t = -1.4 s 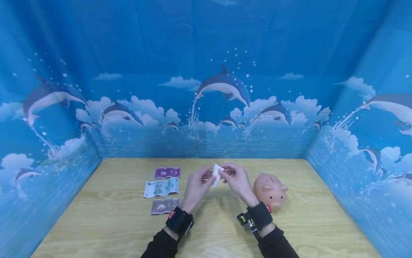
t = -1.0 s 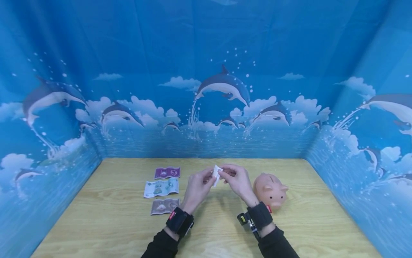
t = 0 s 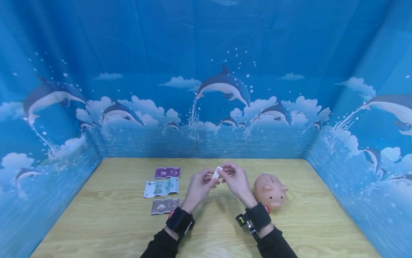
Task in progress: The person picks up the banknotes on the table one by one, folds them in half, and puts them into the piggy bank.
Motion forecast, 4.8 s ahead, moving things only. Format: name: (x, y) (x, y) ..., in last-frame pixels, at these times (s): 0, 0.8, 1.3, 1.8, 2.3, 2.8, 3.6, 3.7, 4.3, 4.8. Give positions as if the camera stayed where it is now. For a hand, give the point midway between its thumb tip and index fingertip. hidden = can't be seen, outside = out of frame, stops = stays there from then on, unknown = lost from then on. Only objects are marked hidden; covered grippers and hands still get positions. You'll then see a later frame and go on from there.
pale beige banknote: (217, 173) (220, 169) (220, 168) (222, 168) (226, 170) (244, 168) (277, 168) (279, 168) stops
left hand: (217, 176) (217, 175) (217, 176) (218, 176) (221, 179) (219, 180) (221, 175) (223, 175) (245, 178) (255, 180)
right hand: (218, 169) (216, 170) (215, 171) (216, 172) (221, 173) (238, 171) (271, 170) (274, 169) (277, 171) (275, 173)

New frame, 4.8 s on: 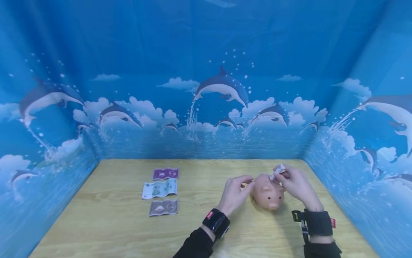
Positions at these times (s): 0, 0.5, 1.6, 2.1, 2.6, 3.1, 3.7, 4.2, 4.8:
pale beige banknote: (278, 171) (277, 172) (276, 172) (275, 172) (271, 176) (270, 177) (270, 177) (270, 178) hidden
left hand: (254, 181) (269, 184) stops

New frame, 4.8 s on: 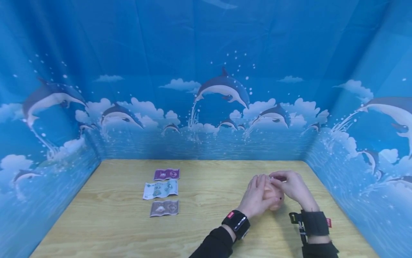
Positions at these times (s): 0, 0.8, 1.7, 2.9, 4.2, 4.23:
left hand: (273, 186) (272, 186) (272, 186) (262, 184) (224, 199) (222, 198)
right hand: (270, 178) (269, 180) (270, 180) (267, 175) (243, 184) (243, 184)

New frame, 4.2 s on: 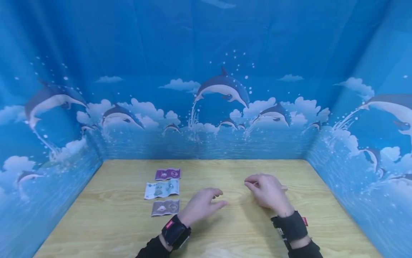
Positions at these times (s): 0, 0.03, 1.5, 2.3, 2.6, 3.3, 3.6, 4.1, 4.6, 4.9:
brown banknote: (165, 208) (165, 208) (168, 207) (169, 206) (174, 201) (197, 182) (207, 183) (213, 177) stops
left hand: (224, 198) (223, 198) (170, 208) (166, 210) (172, 206) (197, 183) (203, 184) (207, 176) (209, 177) (209, 181)
right hand: (244, 183) (243, 184) (225, 195) (214, 195) (212, 197) (210, 185) (210, 182) (216, 180) stops

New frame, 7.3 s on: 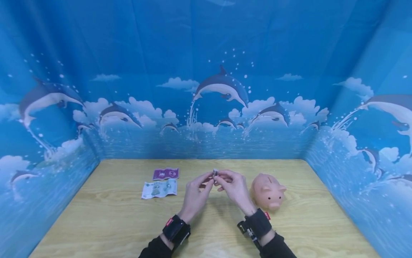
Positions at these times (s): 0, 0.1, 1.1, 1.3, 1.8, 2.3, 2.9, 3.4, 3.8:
brown banknote: (214, 174) (214, 174) (214, 176) (215, 176) (215, 177) (215, 177) (218, 176) (222, 173) (224, 169)
left hand: (213, 177) (213, 177) (213, 179) (213, 179) (215, 181) (213, 181) (214, 181) (219, 180) (222, 176)

